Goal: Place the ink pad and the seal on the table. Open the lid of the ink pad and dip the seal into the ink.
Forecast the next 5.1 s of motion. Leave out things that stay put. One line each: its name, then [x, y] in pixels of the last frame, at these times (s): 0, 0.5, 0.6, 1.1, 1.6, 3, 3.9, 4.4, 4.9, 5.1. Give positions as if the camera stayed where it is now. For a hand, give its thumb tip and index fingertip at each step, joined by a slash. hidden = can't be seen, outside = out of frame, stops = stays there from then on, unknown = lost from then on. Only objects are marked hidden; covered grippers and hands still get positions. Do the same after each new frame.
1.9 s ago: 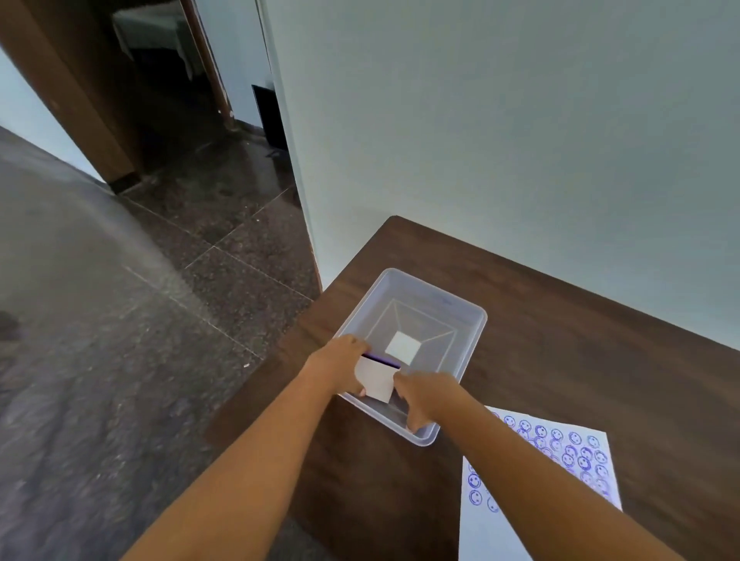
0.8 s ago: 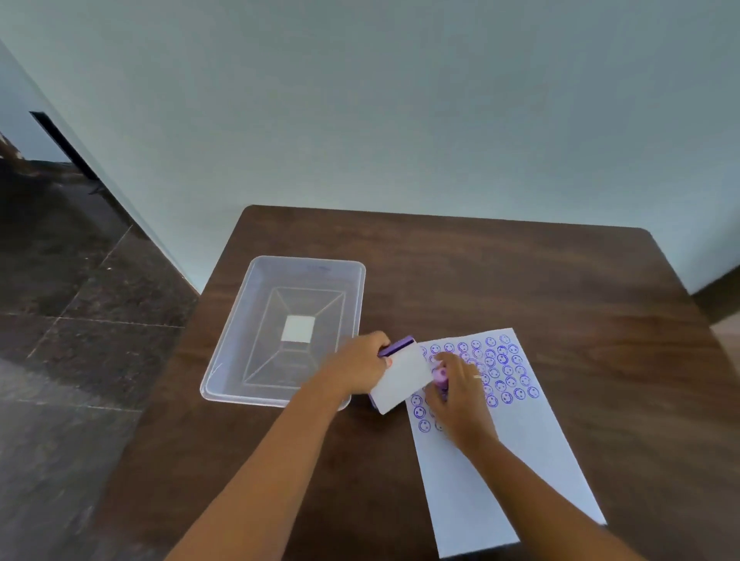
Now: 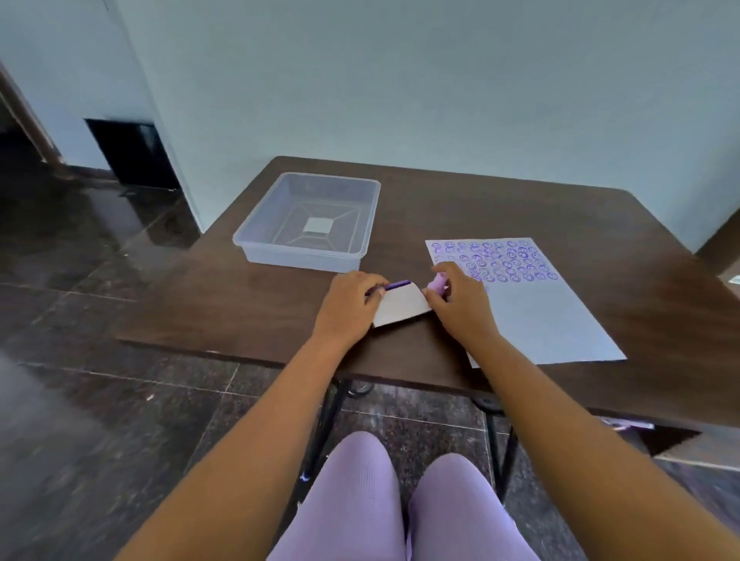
purple ink pad: [395, 288] [383, 304] [381, 301] [369, 300] [374, 311] [358, 309] stops
white ink pad lid: [400, 305] [375, 328] [371, 323] [361, 318] [375, 343] [358, 316] [292, 299] stops
small pink seal stamp: [437, 285] [416, 286] [418, 283] [418, 283] [418, 283] [418, 283] [397, 282] [383, 282] [371, 288] [364, 270]
round pink seal cap: hidden hidden hidden hidden hidden hidden hidden [373, 289] [311, 330] [316, 332]
left hand: [381, 290]/[386, 285] [380, 356]/[371, 298] [381, 351]/[367, 298] [377, 356]/[356, 295] [372, 355]/[355, 305] [348, 356]/[326, 281] [341, 309]/[322, 264] [374, 295]/[363, 281] [317, 332]/[307, 326] [324, 329]/[313, 316]
right hand: [433, 287]/[432, 273] [409, 292]/[413, 263] [408, 280]/[429, 247] [355, 324]/[388, 300] [362, 339]/[394, 328] [350, 312]/[381, 288] [406, 280]/[407, 264] [373, 278]/[376, 272] [365, 286]/[363, 272] [361, 268]/[360, 250]

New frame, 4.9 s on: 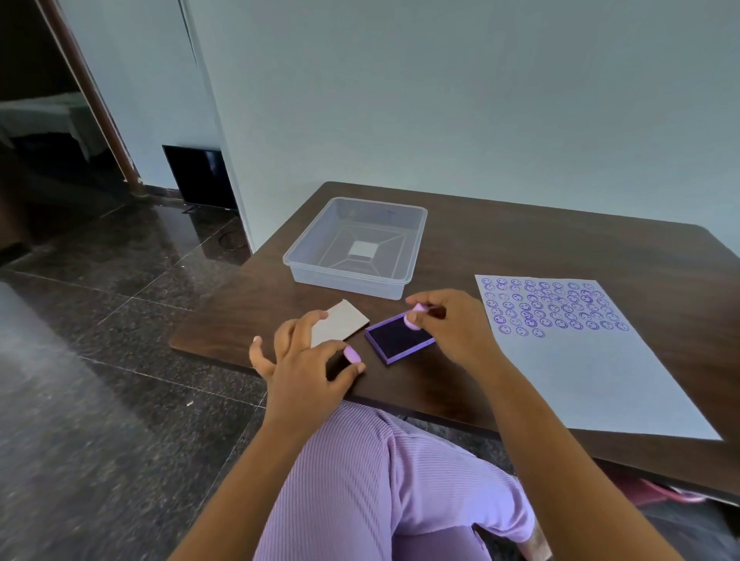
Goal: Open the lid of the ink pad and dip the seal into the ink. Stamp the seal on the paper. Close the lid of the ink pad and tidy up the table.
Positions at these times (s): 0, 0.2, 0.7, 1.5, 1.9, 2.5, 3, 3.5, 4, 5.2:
small pink seal stamp: [415, 317] [409, 298] [415, 313] [555, 321] [556, 322] [413, 289] [482, 302] [583, 321] [576, 324] [356, 344]
left hand: [358, 358]/[348, 350] [365, 355]/[355, 340] [408, 358]/[382, 311] [527, 376]/[509, 348] [528, 375]/[508, 348] [394, 349]/[365, 311] [403, 349]/[376, 310] [532, 375]/[509, 341] [528, 377]/[506, 341] [349, 352]/[346, 344]
right hand: [410, 314]/[408, 299] [407, 296]/[406, 277] [410, 312]/[409, 301] [553, 321]/[551, 308] [548, 323]/[548, 315] [406, 286]/[410, 278] [479, 300]/[475, 297] [578, 319]/[578, 308] [565, 324]/[570, 329] [349, 340]/[347, 335]

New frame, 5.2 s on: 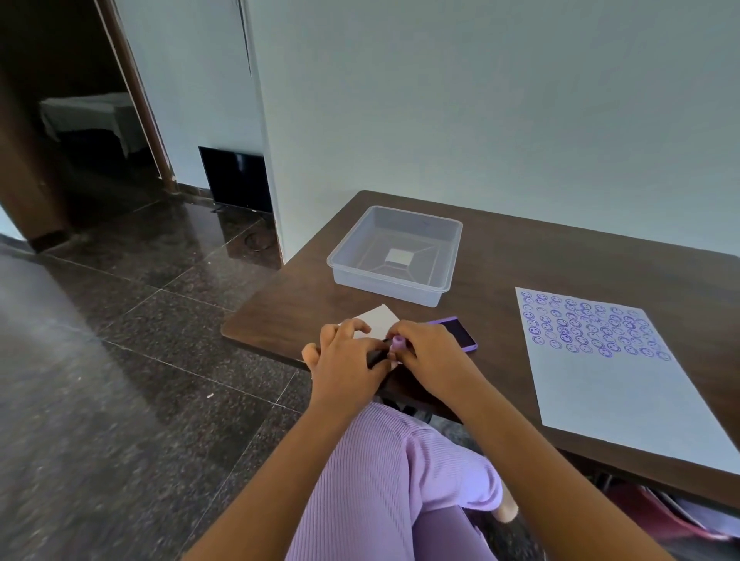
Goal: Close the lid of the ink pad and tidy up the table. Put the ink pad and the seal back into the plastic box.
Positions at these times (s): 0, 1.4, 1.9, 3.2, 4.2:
purple ink pad: [454, 335] [436, 326] [434, 324] [437, 319] [378, 238]
white ink pad lid: [377, 322] [443, 338] [440, 338] [438, 330] [377, 249]
small pink seal stamp: [398, 345] [516, 347] [516, 347] [516, 347] [453, 253]
left hand: [390, 352]/[385, 345] [440, 362]/[425, 307] [439, 369]/[421, 314] [416, 332]/[419, 313] [360, 229]/[365, 223]
right hand: [392, 340]/[388, 336] [423, 340]/[447, 324] [418, 343]/[458, 327] [414, 337]/[461, 316] [442, 257]/[442, 253]

